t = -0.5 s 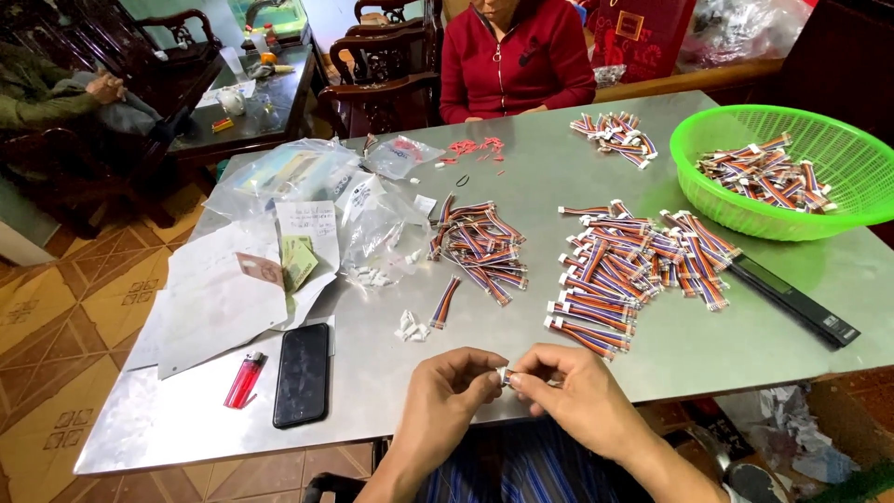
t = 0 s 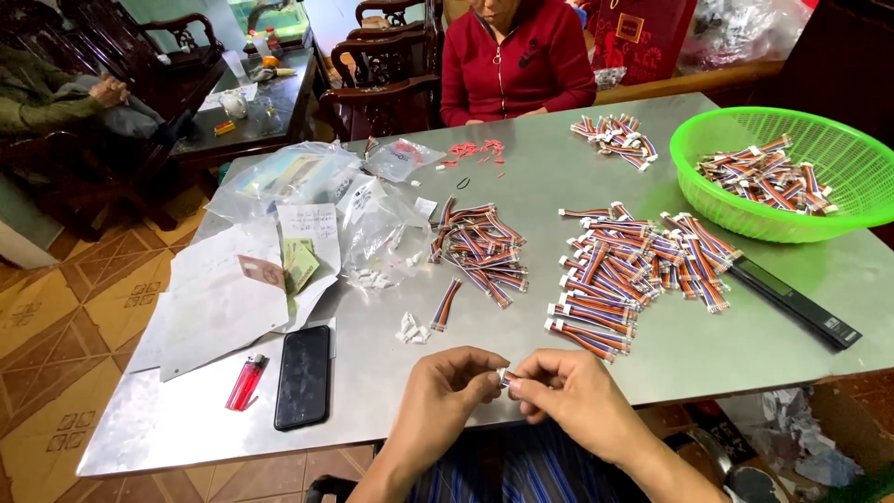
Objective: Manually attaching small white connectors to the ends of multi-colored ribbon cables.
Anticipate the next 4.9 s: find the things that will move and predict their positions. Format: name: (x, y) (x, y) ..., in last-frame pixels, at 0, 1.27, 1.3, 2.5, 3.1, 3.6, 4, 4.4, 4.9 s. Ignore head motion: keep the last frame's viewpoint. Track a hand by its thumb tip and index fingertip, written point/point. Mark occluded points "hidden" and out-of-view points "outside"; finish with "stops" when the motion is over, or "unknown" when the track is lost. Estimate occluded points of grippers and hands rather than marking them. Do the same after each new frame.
multi-colored ribbon cable: (514, 380) (501, 384) (503, 384) hidden (569, 338) stops
multi-colored ribbon cable: (446, 305) (446, 305) (446, 305) (484, 327) (513, 355) (517, 388) (510, 424) (510, 433) (516, 431)
small white connector: (501, 374) (497, 377) (499, 376) hidden (544, 314) stops
left hand: (498, 377)/(506, 369) (497, 368)/(496, 393) (497, 368)/(496, 393) (475, 354)/(475, 326) (516, 390)/(495, 337) (525, 426)/(507, 365) (501, 383)/(499, 390) stops
right hand: (510, 386)/(511, 395) (503, 383)/(506, 400) (503, 384)/(506, 401) (518, 351)/(517, 333) (501, 379)/(499, 384) (506, 372)/(508, 381) (492, 397)/(497, 412) (492, 401)/(510, 421) (499, 400)/(518, 419)

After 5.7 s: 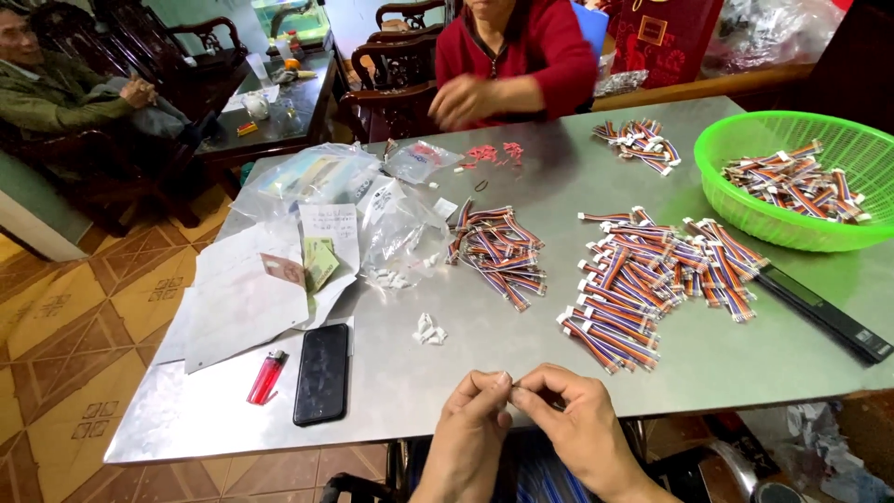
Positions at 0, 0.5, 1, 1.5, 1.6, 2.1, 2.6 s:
multi-colored ribbon cable: (511, 391) (527, 377) (530, 372) (524, 378) (523, 380) (524, 383) (529, 388)
small white connector: hidden hidden hidden (502, 370) (505, 370) (511, 377) (516, 382)
left hand: (505, 377)/(491, 397) (436, 344)/(433, 340) (472, 366)/(472, 365) (497, 367)/(510, 354) (499, 366)/(508, 355) (509, 369)/(521, 365) (513, 389)/(522, 370)
right hand: (514, 393)/(513, 405) (528, 380)/(526, 394) (531, 374)/(536, 392) (526, 381)/(519, 389) (524, 383)/(516, 393) (525, 384)/(521, 398) (526, 388)/(532, 404)

